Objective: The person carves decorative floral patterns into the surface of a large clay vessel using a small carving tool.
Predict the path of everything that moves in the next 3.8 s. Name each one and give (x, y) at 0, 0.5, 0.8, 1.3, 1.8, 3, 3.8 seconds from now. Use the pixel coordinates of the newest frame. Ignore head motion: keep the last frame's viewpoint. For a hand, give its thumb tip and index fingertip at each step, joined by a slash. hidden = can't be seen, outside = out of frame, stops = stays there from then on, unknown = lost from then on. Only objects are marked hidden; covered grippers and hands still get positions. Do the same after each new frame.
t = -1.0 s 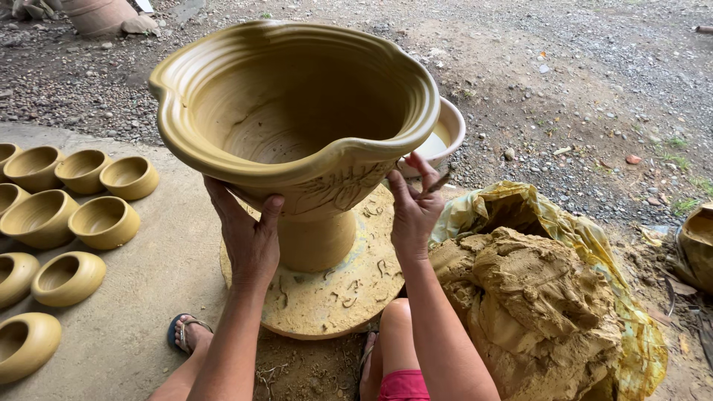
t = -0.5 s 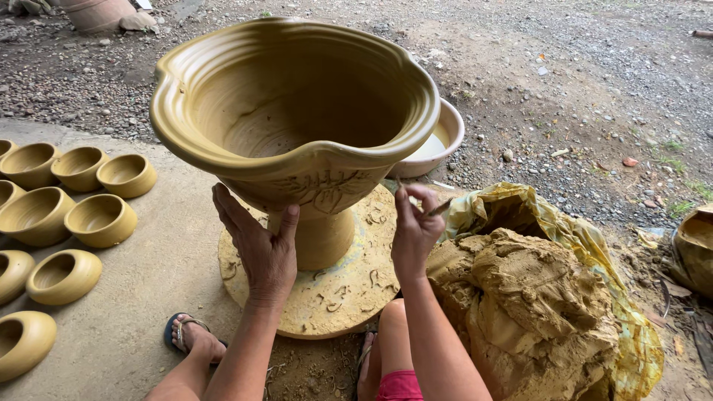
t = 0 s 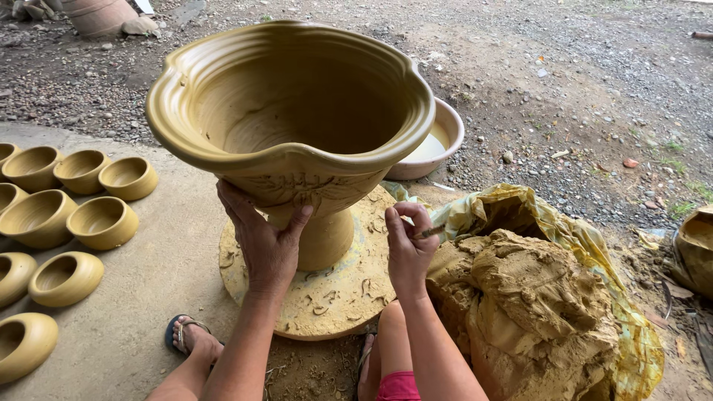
large carved clay vessel: (292, 139) (286, 139) (280, 138) (281, 139) (289, 131) (315, 133) (315, 131)
round pottery wheel: (316, 278) (314, 279) (310, 278) (310, 278) (312, 274) (309, 265) (309, 265)
small carving tool: (430, 232) (443, 241) (446, 243) (449, 245) (449, 250) (373, 255) hidden
left hand: (312, 207)/(219, 178) (283, 212)/(198, 168) (295, 227)/(206, 188) (300, 227)/(211, 187) (274, 202)/(209, 188) (265, 218)/(231, 179) (285, 297)/(289, 283)
right hand: (390, 213)/(391, 215) (402, 218)/(402, 214) (402, 221)/(402, 218) (404, 223)/(404, 219) (431, 227)/(410, 223) (335, 302)/(328, 283) (325, 292)/(316, 287)

